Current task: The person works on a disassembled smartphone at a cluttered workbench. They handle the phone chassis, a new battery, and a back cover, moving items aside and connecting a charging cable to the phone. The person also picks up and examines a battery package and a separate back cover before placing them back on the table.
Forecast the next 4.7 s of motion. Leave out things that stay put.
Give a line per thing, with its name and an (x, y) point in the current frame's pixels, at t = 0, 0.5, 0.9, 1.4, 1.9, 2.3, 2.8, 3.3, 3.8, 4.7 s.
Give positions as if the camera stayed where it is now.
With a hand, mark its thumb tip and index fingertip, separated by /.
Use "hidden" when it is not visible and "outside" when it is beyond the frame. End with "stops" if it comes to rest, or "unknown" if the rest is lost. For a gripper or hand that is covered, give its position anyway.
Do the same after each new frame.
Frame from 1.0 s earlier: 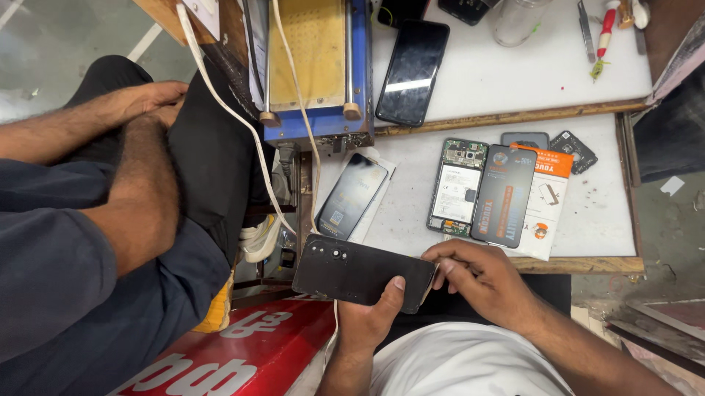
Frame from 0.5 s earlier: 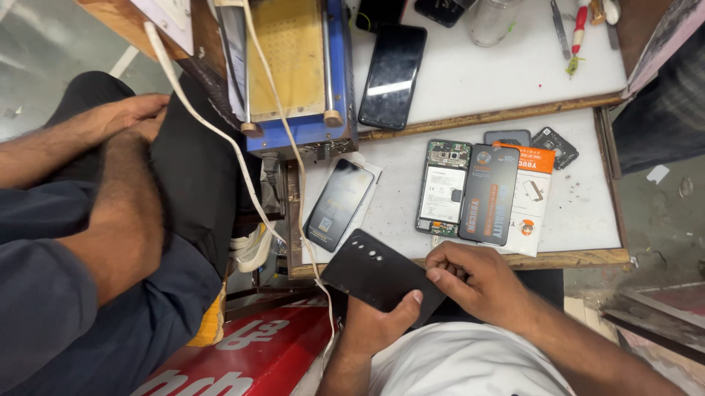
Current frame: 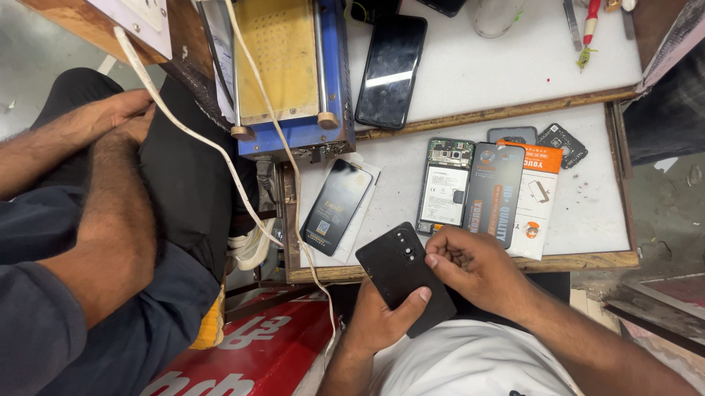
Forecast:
black phone back cover: (404, 278) (402, 286) (411, 290) (405, 292) (395, 283) (369, 263) (371, 272) (364, 271) (355, 264) (349, 294)
left hand: (420, 292)/(421, 274) (421, 301)/(422, 283) (425, 307)/(429, 291) (418, 309)/(422, 295) (409, 296)/(413, 279) (392, 269)/(397, 267) (395, 280)/(399, 274) (392, 280)/(396, 273) (376, 268)/(379, 263) (374, 285)/(360, 271)
right hand: (431, 266)/(433, 266) (427, 274)/(428, 274) (432, 272)/(432, 275) (428, 280)/(426, 281) (424, 281)/(414, 272) (430, 289)/(412, 275) (422, 283)/(411, 281) (419, 284)/(412, 282) (428, 283)/(412, 273) (414, 265)/(410, 269)

